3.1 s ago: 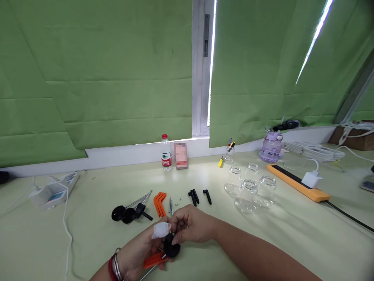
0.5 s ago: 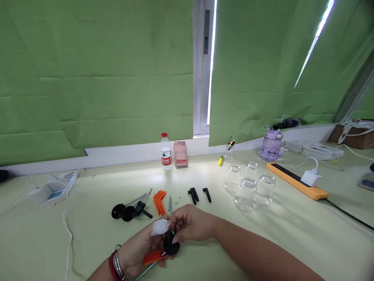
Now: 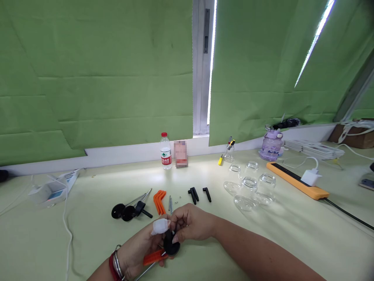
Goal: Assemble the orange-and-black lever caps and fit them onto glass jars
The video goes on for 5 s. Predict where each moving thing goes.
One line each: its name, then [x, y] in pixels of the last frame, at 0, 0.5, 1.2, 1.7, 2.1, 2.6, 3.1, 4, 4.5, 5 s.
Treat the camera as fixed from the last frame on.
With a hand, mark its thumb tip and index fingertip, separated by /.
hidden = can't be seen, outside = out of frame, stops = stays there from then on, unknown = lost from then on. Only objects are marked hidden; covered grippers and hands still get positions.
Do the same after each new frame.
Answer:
assembled orange-and-black lever cap: [169, 246] [170, 246] [173, 237] [165, 211] [161, 206] [192, 171] [198, 174] stops
left hand: [170, 221]/[175, 229] [169, 219]/[179, 229] [167, 212]/[181, 223] [164, 209]/[163, 195] [160, 214]/[159, 196] [161, 214]/[162, 196] [163, 215]/[166, 201] [143, 204]/[145, 197] [144, 207]/[144, 200] [143, 208]/[145, 206]
right hand: [175, 248]/[172, 233] [174, 246]/[173, 232] [176, 232]/[174, 222] [178, 197]/[177, 216] [175, 222]/[174, 222] [204, 177]/[199, 175] [211, 182]/[205, 177] outside unknown

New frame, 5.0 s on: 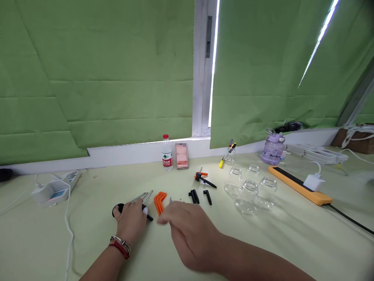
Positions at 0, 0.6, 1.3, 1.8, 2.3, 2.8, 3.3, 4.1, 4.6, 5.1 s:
black cap with metal rod: [143, 207] [144, 203] [147, 203] [162, 213] [165, 213] [163, 213] [166, 215] [173, 235] [166, 228] [156, 215]
orange lever: [161, 200] [161, 201] [166, 197] [197, 194] [196, 196] [196, 196] [192, 208] [184, 230] [178, 221] [166, 207]
left hand: [143, 209]/[146, 206] [146, 205]/[147, 194] [153, 202]/[153, 193] [170, 219]/[171, 205] [171, 216]/[173, 206] [170, 215]/[170, 202] [175, 222]/[174, 209] [171, 218]/[182, 220] [166, 211]/[174, 209] [155, 201]/[162, 200]
right hand: [168, 228]/[157, 221] [164, 212]/[166, 211] [170, 205]/[174, 209] [200, 202]/[202, 207] [200, 205]/[201, 209] [202, 205]/[201, 208] [198, 215]/[199, 219] [195, 235]/[194, 236] [191, 223]/[190, 230] [178, 223]/[170, 220]

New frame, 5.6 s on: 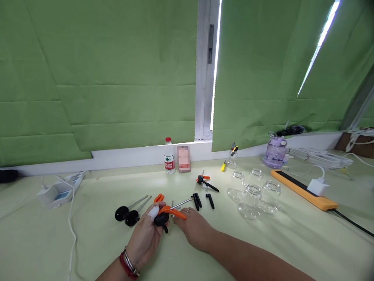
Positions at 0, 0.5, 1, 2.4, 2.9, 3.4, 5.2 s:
black cap with metal rod: [161, 219] [161, 218] [167, 222] [188, 247] [187, 247] hidden hidden
orange lever: [172, 211] [171, 210] [177, 216] [189, 236] [179, 237] hidden hidden
thin metal pin: [174, 220] [177, 230] hidden [184, 228] hidden hidden hidden
left hand: [161, 206]/[166, 204] [161, 207]/[165, 205] [166, 208]/[171, 209] [189, 233]/[197, 233] [192, 242]/[199, 233] [194, 252]/[195, 226] unknown
right hand: [183, 227]/[177, 226] [181, 256]/[182, 259] unknown

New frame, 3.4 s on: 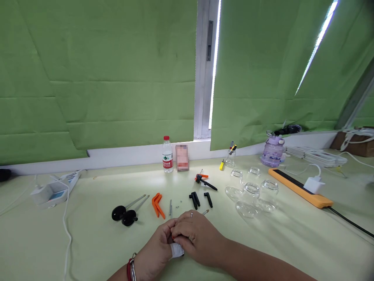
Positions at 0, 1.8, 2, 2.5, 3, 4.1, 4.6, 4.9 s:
black plastic spout: [209, 198] [208, 191] [194, 203] [179, 227] stops
right hand: [179, 238]/[174, 242] [209, 195]/[207, 193] [197, 206]/[193, 204] [183, 230]/[181, 232] [184, 229]/[181, 230] [183, 229]/[180, 231] [182, 228]/[176, 227] [183, 228]/[174, 227]

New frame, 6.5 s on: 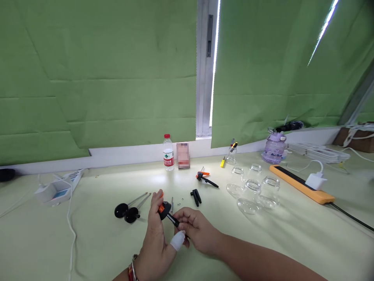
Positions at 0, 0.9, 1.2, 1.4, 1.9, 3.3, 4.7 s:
black cap with metal rod: [165, 209] [168, 208] [170, 210] [172, 213] [170, 218] [175, 239] [177, 252]
orange lever: [161, 208] hidden hidden hidden [170, 209] [161, 258] [161, 269]
black plastic spout: [176, 223] [182, 241] [181, 240] [181, 239] [178, 237] hidden hidden
left hand: [178, 231]/[162, 196] [189, 256]/[173, 199] [187, 245]/[174, 198] [185, 244]/[173, 199] [188, 251]/[172, 200] [174, 225]/[179, 220] [179, 234]/[185, 228]
right hand: [177, 225]/[174, 221] [177, 230]/[173, 226] [177, 227]/[173, 225] [178, 227]/[172, 225] [185, 211]/[185, 209] [183, 207]/[182, 213] [180, 243]/[177, 236]

